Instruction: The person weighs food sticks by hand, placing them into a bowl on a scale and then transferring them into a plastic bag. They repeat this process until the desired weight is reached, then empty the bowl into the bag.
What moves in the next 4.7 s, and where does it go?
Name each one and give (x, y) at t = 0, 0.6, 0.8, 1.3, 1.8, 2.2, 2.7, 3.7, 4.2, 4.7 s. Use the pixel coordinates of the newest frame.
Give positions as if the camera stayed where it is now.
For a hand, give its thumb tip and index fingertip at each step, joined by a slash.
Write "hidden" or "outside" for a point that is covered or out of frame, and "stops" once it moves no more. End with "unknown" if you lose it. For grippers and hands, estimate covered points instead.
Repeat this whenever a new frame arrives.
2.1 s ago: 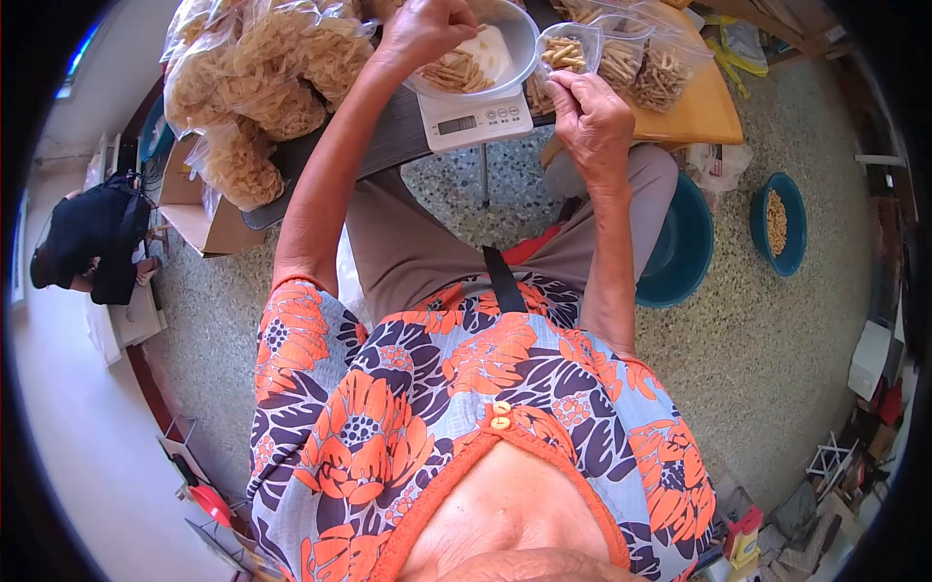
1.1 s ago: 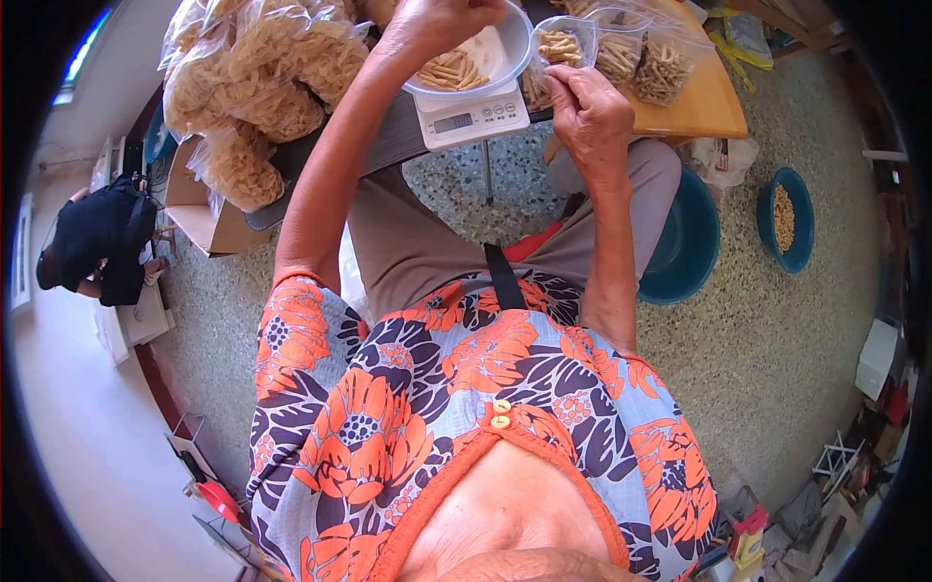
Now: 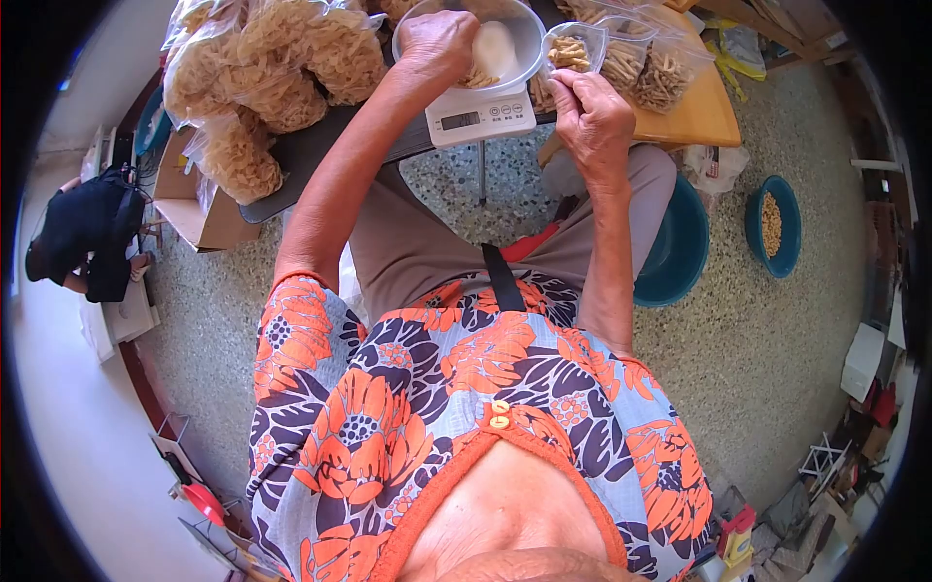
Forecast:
clear zip bag of food sticks: hidden (566, 65) (566, 65) (569, 66) (567, 65) (566, 66) (568, 65) (570, 66) (575, 71) (581, 76)
tan food stick: hidden (457, 65) (486, 25) (570, 35) hidden hidden hidden hidden hidden hidden
left hand: (465, 53)/(449, 47) (465, 43)/(447, 42) (477, 19)/(467, 28) (565, 22)/(556, 31) (469, 30)/(466, 26) (456, 45)/(450, 36) (473, 40)/(467, 31) (567, 25)/(550, 15) unknown

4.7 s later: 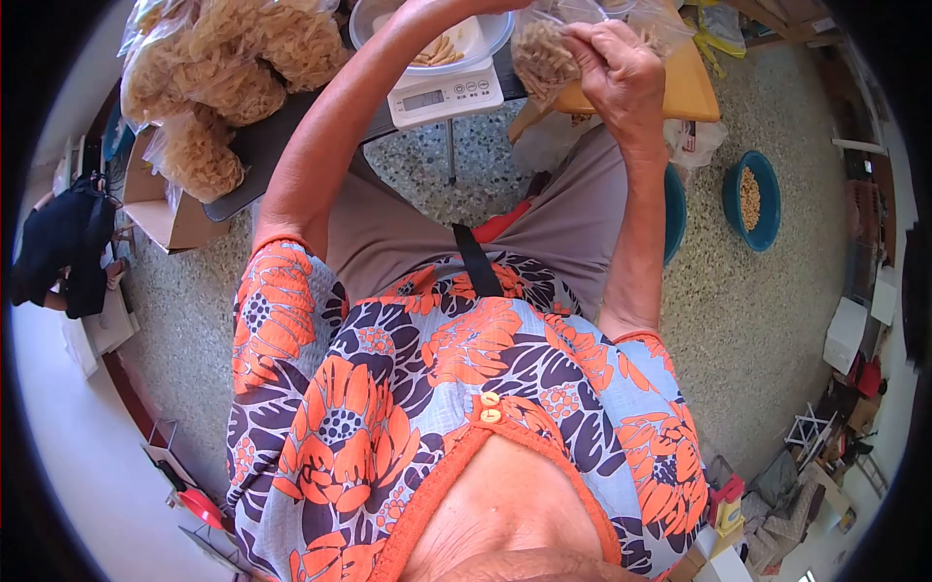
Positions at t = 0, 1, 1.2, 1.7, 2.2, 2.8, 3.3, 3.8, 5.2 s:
tan food stick: hidden hidden hidden hidden hidden (467, 36) outside hidden hidden
left hand: outside outside (441, 3)/outside (417, 54)/(417, 39) (430, 8)/(428, 5) (448, 34)/(440, 29) outside outside (420, 37)/(413, 34)

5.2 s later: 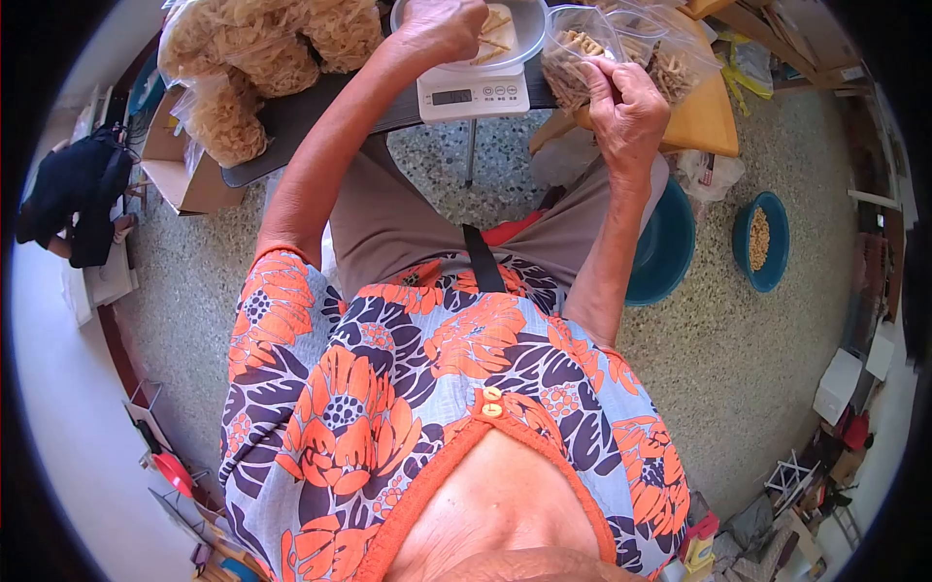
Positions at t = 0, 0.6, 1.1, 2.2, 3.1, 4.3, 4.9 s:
tan food stick: (491, 42) (586, 38) hidden hidden hidden hidden hidden
left hand: (457, 36)/(451, 33) (590, 19)/(580, 10) (469, 19)/(471, 17) outside (480, 9)/(476, 7) outside outside

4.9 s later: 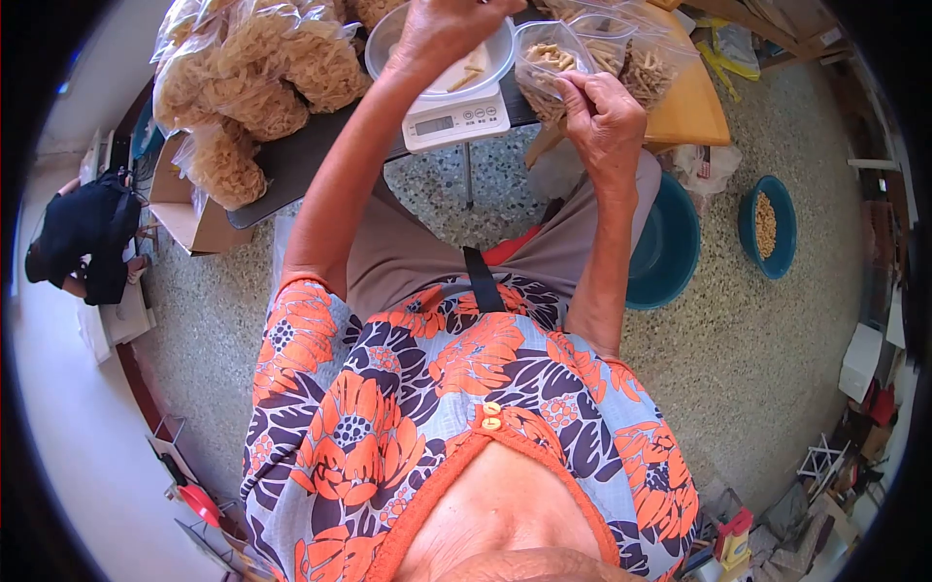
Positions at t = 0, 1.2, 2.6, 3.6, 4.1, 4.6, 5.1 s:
tan food stick: hidden hidden (464, 82) (548, 28) hidden hidden hidden
tan food stick: hidden hidden hidden hidden (462, 81) (473, 77) (484, 10)
left hand: (513, 4)/outside outside/(475, 4) (465, 65)/(469, 60) (533, 23)/(535, 28) (460, 75)/(457, 65) (462, 82)/(458, 74) (476, 14)/(482, 18)

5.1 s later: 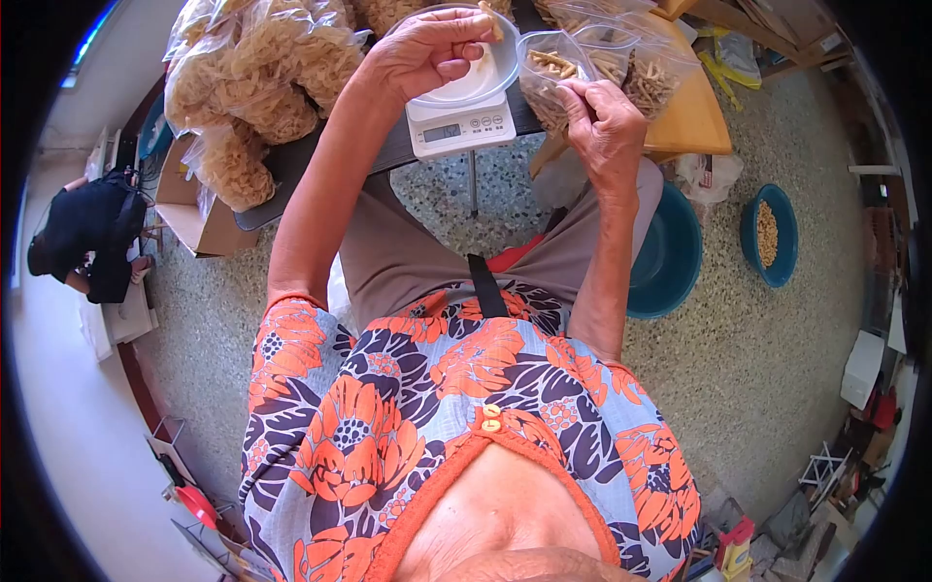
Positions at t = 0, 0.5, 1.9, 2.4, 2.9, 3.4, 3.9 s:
tan food stick: hidden hidden hidden hidden hidden (449, 59) (512, 32)
left hand: (483, 24)/(489, 28) (532, 21)/(529, 12) (477, 10)/(488, 14) (521, 21)/(522, 15) (435, 61)/(431, 60) (436, 65)/(434, 59) (500, 30)/(503, 33)

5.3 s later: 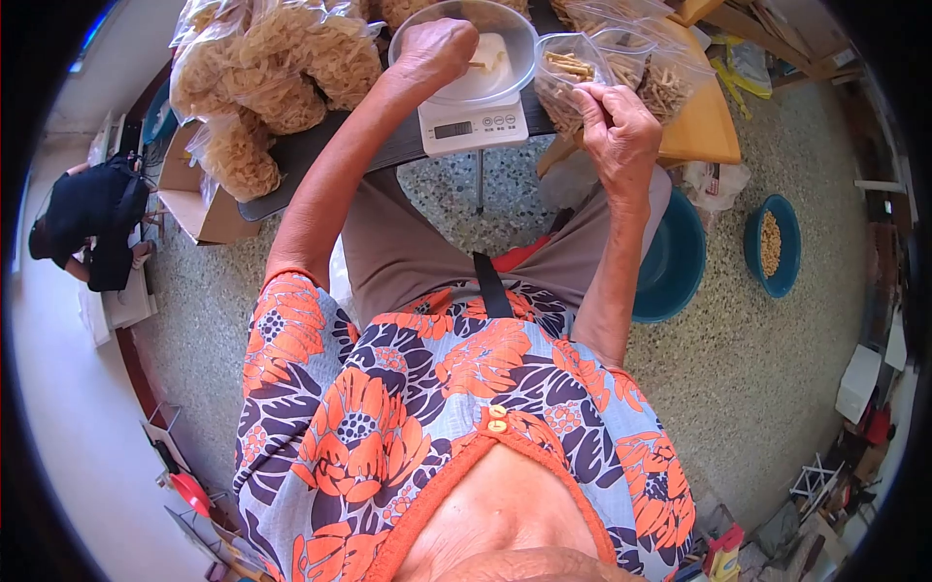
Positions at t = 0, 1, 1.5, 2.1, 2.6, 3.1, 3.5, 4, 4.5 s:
tan food stick: hidden hidden hidden (466, 55) (528, 30) hidden hidden hidden hidden
tan food stick: hidden hidden hidden hidden hidden hidden (468, 40) (494, 32) (571, 46)
left hand: (456, 59)/(458, 56) (515, 20)/(516, 15) (454, 46)/(449, 43) (456, 48)/(453, 43) (513, 15)/(516, 23) (494, 12)/(490, 10) (461, 36)/(445, 34) (485, 29)/(475, 35) (562, 39)/(557, 32)

